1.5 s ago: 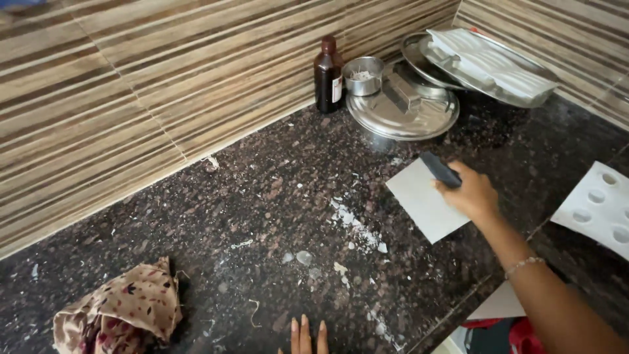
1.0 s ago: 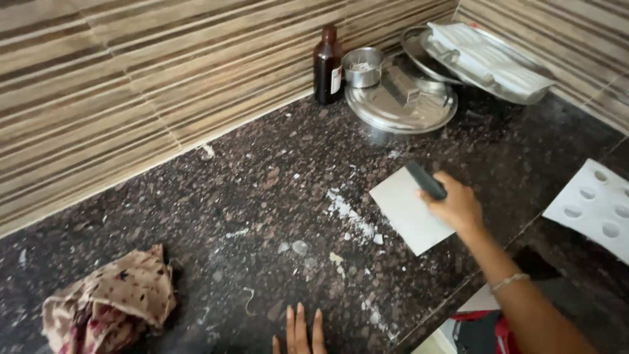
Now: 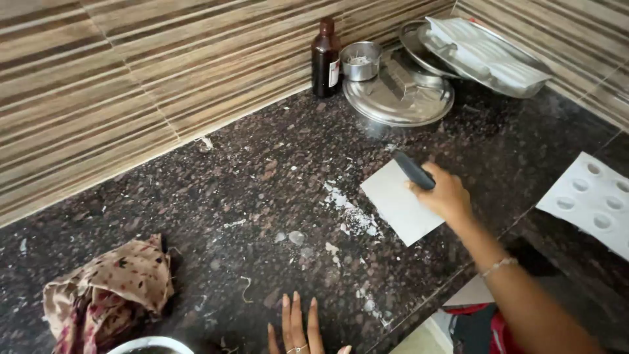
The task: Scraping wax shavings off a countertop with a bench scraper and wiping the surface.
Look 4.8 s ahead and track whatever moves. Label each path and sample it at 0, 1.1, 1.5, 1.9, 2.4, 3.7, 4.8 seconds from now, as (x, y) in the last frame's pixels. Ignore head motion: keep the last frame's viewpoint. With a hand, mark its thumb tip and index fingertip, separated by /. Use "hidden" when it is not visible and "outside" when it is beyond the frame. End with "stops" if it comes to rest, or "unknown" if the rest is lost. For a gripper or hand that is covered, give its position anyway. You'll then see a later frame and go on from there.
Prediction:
metal bench scraper with dark handle: (403, 198) (407, 192) (405, 194) (420, 194) (404, 201) (412, 187) (350, 255)
left hand: (349, 338)/(309, 301) (354, 338)/(316, 301) (353, 336)/(316, 302) (327, 328)/(320, 306) (320, 324)/(318, 304) (349, 335)/(313, 300) (311, 257)/(325, 243)
right hand: (413, 182)/(428, 167) (416, 177)/(433, 160) (412, 178)/(428, 163) (422, 183)/(439, 167) (413, 184)/(432, 170) (416, 175)/(432, 161) (365, 243)/(379, 234)

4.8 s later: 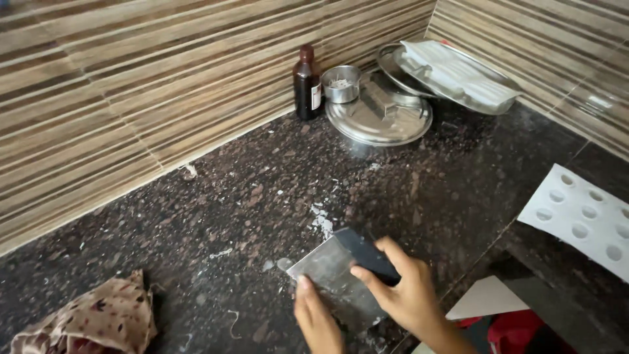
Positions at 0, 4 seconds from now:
metal bench scraper with dark handle: (342, 278) (321, 163)
right hand: (356, 266)/(369, 256) (332, 159)/(326, 145)

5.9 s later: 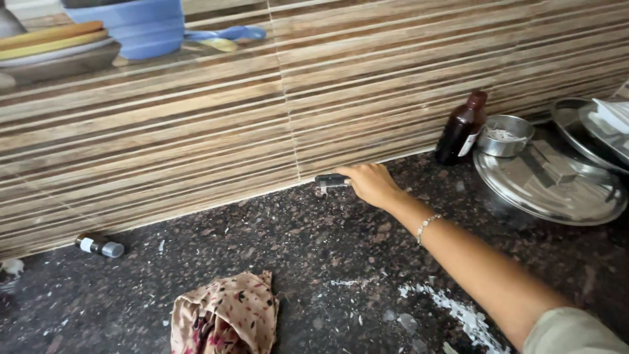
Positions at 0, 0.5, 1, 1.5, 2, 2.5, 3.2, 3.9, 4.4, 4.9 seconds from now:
metal bench scraper with dark handle: (332, 182) (371, 262) (413, 314) (408, 329) outside outside stops
clump of waxy white wick: (322, 189) (349, 271) (373, 293) (373, 293) hidden hidden hidden hidden hidden outside
right hand: (347, 179)/(334, 170) (400, 263)/(383, 252) (447, 313)/(420, 306) (440, 334)/(409, 326) outside outside outside outside outside outside

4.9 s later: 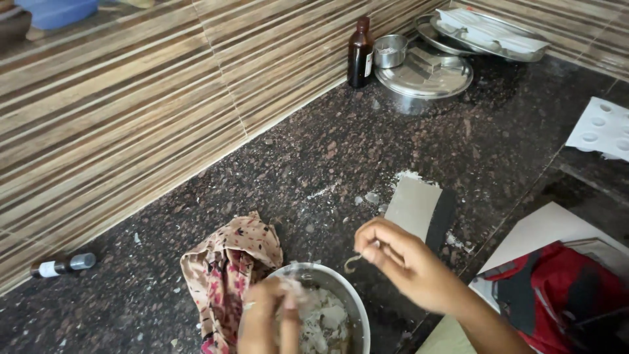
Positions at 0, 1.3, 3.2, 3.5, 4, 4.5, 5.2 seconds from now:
metal bench scraper with dark handle: (420, 213) (420, 213) (416, 220) (430, 233) (447, 224) (508, 162) (490, 184)
left hand: (285, 295)/(289, 289) outside unknown
right hand: (365, 250)/(360, 252) (375, 300)/(363, 298) (425, 216)/(427, 192) (436, 219)/(434, 195) (491, 210)/(486, 189) (509, 142)/(515, 127) (491, 165)/(503, 149)

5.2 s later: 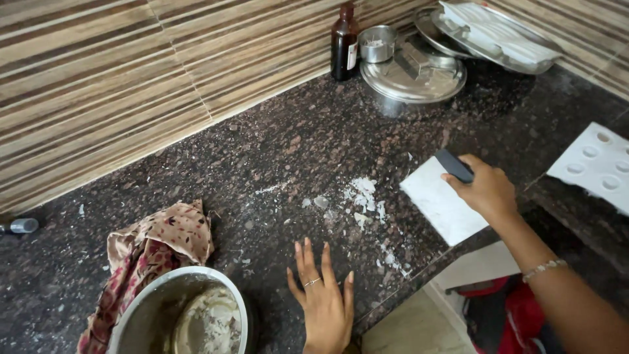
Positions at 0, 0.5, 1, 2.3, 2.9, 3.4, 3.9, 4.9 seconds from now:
metal bench scraper with dark handle: (444, 199) (422, 214) (424, 204) (429, 202) (421, 217) (383, 233) (373, 219) (446, 169)
pile of white wax shavings: (363, 195) (363, 195) (363, 195) (363, 195) (363, 195) (337, 199) (291, 186) (291, 186)
left hand: (348, 274)/(322, 246) (346, 278)/(321, 251) (345, 278)/(321, 250) (347, 276)/(318, 249) (347, 278)/(319, 251) (350, 281)/(321, 252) (331, 241)/(321, 224) (328, 249)/(322, 236)
right hand: (440, 180)/(459, 163) (428, 188)/(448, 173) (418, 187)/(438, 174) (423, 183)/(437, 172) (419, 195)/(439, 183) (380, 210)/(397, 197) (371, 210)/(384, 192) (442, 145)/(463, 139)

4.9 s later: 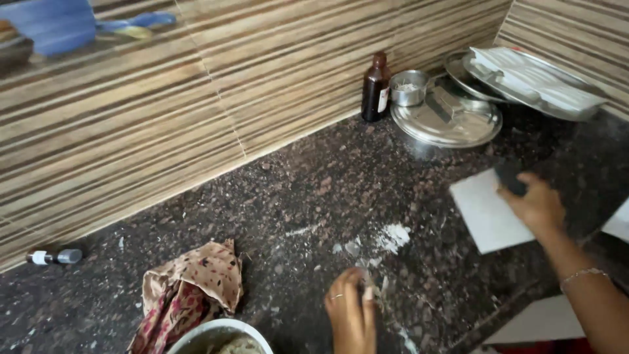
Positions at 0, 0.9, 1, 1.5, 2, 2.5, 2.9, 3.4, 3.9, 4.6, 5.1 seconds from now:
metal bench scraper with dark handle: (493, 208) (401, 220) (391, 222) (379, 230) (368, 251) (356, 246) (445, 237) (429, 259) (393, 307) (426, 306) (395, 326)
pile of white wax shavings: (391, 239) (391, 239) (391, 239) (362, 272) (350, 289) (347, 294) (348, 313) (348, 313) (331, 303) (336, 290) (342, 292)
left hand: (369, 289)/(362, 275) (338, 270)/(323, 246) (338, 269)/(324, 246) (338, 267)/(321, 246) (336, 269)/(318, 246) (330, 270)/(316, 247) (333, 274)/(323, 250) (331, 284)/(324, 259) (362, 353)/(326, 299) (350, 323)/(346, 318) unknown
right hand: (490, 184)/(514, 178) (392, 202)/(406, 194) (386, 199)/(399, 186) (374, 210)/(381, 195) (361, 222)/(371, 214) (354, 222)/(365, 212) (435, 216)/(449, 209) (426, 237)/(444, 227) (399, 281)/(421, 278) (432, 279)/(451, 288) (409, 303)/(433, 305)

